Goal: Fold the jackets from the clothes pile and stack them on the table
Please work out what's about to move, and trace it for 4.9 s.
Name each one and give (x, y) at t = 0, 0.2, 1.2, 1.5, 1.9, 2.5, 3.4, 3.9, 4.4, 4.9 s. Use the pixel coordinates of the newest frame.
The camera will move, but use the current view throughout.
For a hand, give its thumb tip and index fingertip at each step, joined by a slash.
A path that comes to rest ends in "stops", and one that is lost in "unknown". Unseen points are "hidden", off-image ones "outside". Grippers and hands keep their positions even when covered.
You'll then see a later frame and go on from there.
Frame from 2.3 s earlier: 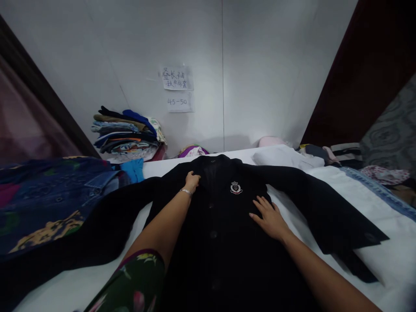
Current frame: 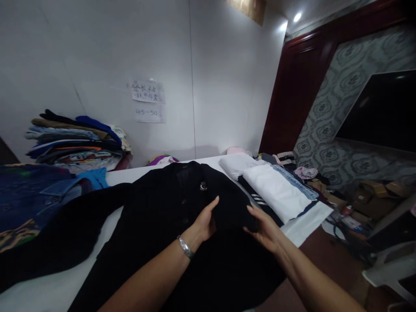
black buttoned jacket: (185, 227) (185, 228) (165, 231) (168, 231) (172, 230) (174, 230) (177, 227) stops
left hand: (220, 197)/(229, 206) (217, 198)/(218, 200) (121, 170)/(124, 166) unknown
right hand: (246, 208)/(242, 202) (249, 225)/(245, 217) (177, 280)/(175, 247) (179, 247)/(176, 233) (196, 236)/(198, 218) (202, 207)/(201, 206) (208, 191)/(208, 182) (192, 178)/(200, 173) (188, 177)/(195, 171) (191, 180)/(196, 177)

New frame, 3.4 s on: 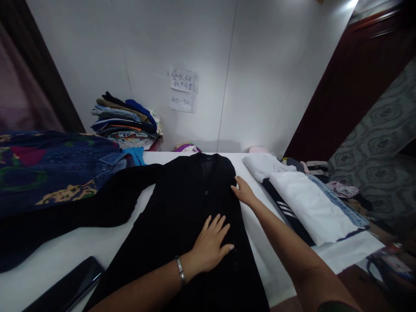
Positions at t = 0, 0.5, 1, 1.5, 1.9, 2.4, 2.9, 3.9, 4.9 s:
left hand: (233, 243)/(233, 223) (230, 247)/(232, 224) (229, 247)/(231, 223) (231, 245)/(231, 223) (233, 244)/(230, 224) (234, 244)/(230, 225) (218, 222)/(222, 218) (93, 184)/(100, 181) (143, 218)/(137, 217)
right hand: (231, 187)/(232, 177) (215, 170)/(223, 167) (212, 168)/(218, 163) (215, 172)/(219, 169) (217, 191)/(222, 182) (216, 200)/(222, 188) (218, 211)/(219, 201) stops

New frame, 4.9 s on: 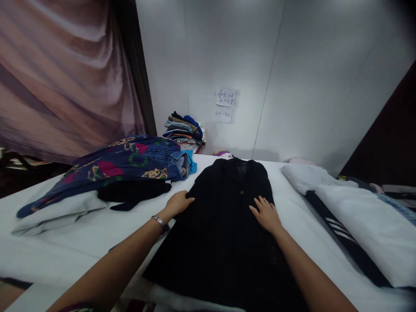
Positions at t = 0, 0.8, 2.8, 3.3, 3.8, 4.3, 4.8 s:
black buttoned jacket: (228, 215) (230, 215) (246, 215) stops
left hand: (193, 198)/(189, 197) (206, 182)/(216, 189) (231, 162)/(234, 166) (233, 167)/(234, 168) (233, 165)/(233, 166) (237, 162)/(232, 158) (245, 172)/(242, 170)
right hand: (251, 208)/(255, 199) (222, 186)/(226, 180) (268, 215)/(261, 204) (245, 250)/(244, 227) (218, 205)/(223, 192) (213, 211)/(219, 198) (213, 213)/(217, 199)

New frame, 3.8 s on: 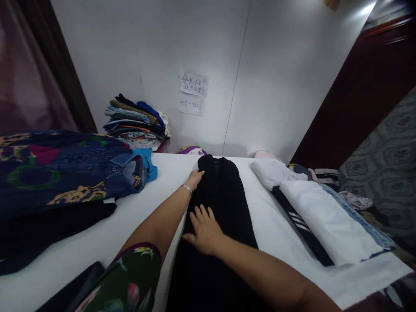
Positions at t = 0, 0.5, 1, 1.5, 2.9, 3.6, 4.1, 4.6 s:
black buttoned jacket: (218, 217) (217, 216) (217, 216) (217, 216) (217, 216) (214, 223) (186, 232) (171, 242)
left hand: (203, 168)/(203, 169) (208, 164)/(202, 159) (216, 174)/(214, 171) (221, 183)/(218, 179) (179, 254)/(177, 236) (165, 265)/(191, 249) (129, 264)/(142, 231) (36, 295)/(77, 283)
right hand: (185, 227)/(191, 206) (179, 236)/(188, 214) (180, 237)/(185, 215) (178, 237)/(185, 215) (259, 252)/(248, 233) (261, 260)/(243, 246) (218, 284)/(205, 269) outside/(183, 293)

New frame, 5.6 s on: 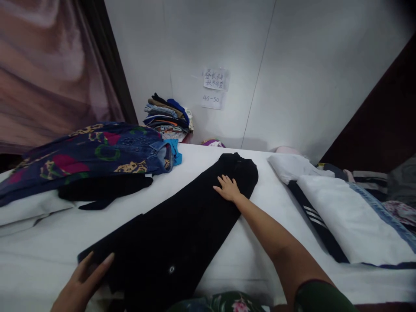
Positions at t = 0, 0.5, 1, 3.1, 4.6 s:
black buttoned jacket: hidden hidden (190, 221) (236, 174) (229, 181)
right hand: (213, 186)/(218, 177) (202, 200)/(199, 191) unknown

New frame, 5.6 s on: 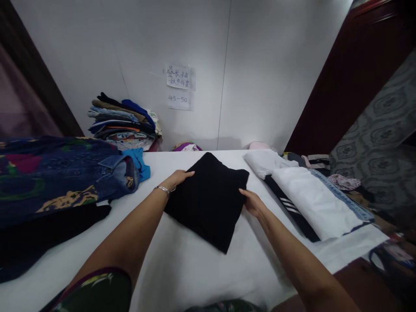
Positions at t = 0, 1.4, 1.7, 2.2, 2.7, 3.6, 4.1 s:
black buttoned jacket: (208, 198) (212, 223) (212, 223) (212, 223) (212, 223) (210, 218) (198, 220)
left hand: (197, 172)/(193, 178) (204, 198)/(196, 191) (195, 186)/(190, 191) (192, 187)/(187, 195) (192, 187)/(188, 194) (170, 201)/(162, 198) (172, 196)/(163, 191)
right hand: (238, 195)/(236, 195) (214, 181)/(218, 172) (215, 176)/(217, 171) (200, 178)/(207, 183) (218, 177)/(216, 169) (258, 199)/(257, 193) (245, 208)/(249, 195)

